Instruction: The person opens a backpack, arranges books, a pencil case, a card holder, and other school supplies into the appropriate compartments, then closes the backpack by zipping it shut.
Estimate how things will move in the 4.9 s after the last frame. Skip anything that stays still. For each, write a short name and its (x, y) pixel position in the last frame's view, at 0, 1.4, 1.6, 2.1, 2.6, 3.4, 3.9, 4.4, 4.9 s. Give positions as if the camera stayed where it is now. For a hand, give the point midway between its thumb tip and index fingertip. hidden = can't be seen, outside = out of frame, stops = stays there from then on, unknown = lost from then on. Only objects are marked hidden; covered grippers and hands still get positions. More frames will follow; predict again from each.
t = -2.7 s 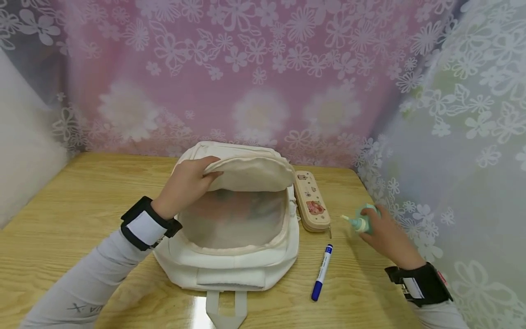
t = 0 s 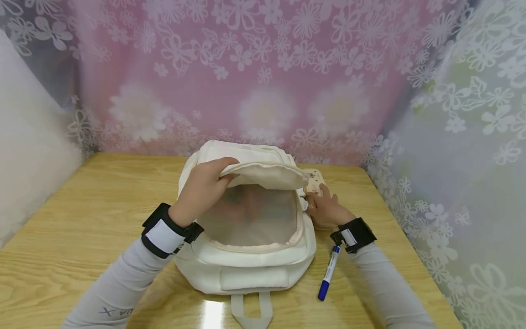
beige patterned pencil case: (317, 194) (290, 226) (272, 208) hidden hidden hidden hidden hidden hidden
left hand: (244, 171) (243, 157) (246, 162) (251, 181) (242, 195) (199, 197) (193, 206) (196, 242) (245, 271)
right hand: (309, 200) (307, 232) (277, 212) unknown

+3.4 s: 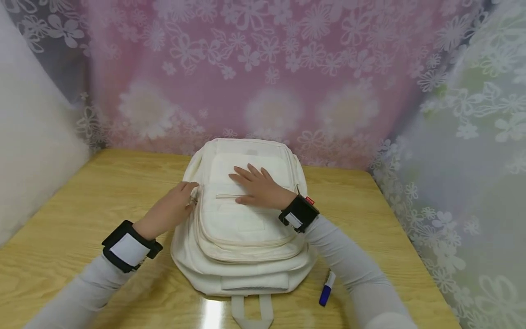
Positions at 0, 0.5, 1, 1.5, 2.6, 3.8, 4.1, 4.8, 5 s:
left hand: (204, 196) (197, 206) (199, 242) (248, 273) (241, 260) (229, 256) (228, 255) (248, 212) (265, 195)

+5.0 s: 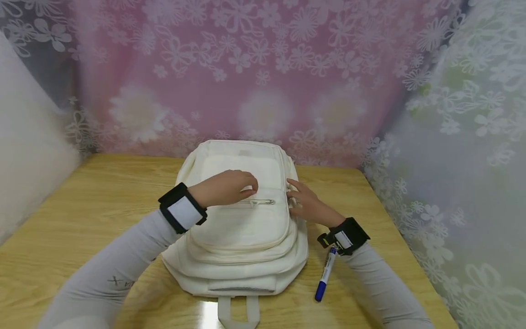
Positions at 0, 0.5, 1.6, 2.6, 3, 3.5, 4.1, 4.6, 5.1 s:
right hand: (291, 203) (297, 206) (247, 257) (256, 236) (260, 234) (261, 236) (262, 237) (269, 202) (319, 220)

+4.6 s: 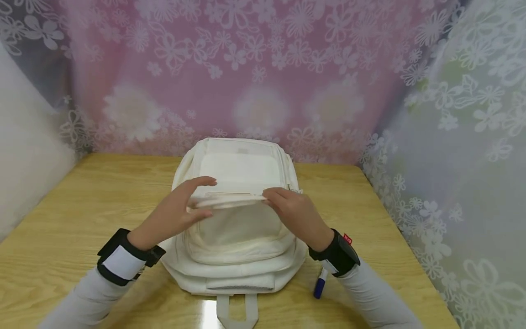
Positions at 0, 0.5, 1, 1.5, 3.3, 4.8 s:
blue and white marker: (325, 271) (325, 271) (323, 270) (335, 260) hidden hidden
left hand: (220, 194) (230, 179) (230, 181) (230, 177) (229, 171) (186, 207)
right hand: (266, 200) (317, 219) (330, 262) (348, 259) unknown

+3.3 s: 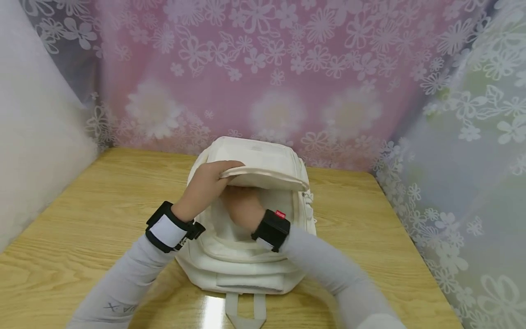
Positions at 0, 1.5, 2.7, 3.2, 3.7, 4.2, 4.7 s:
left hand: (246, 171) (201, 204) (248, 256) (242, 246) (237, 244) (236, 244) (210, 191)

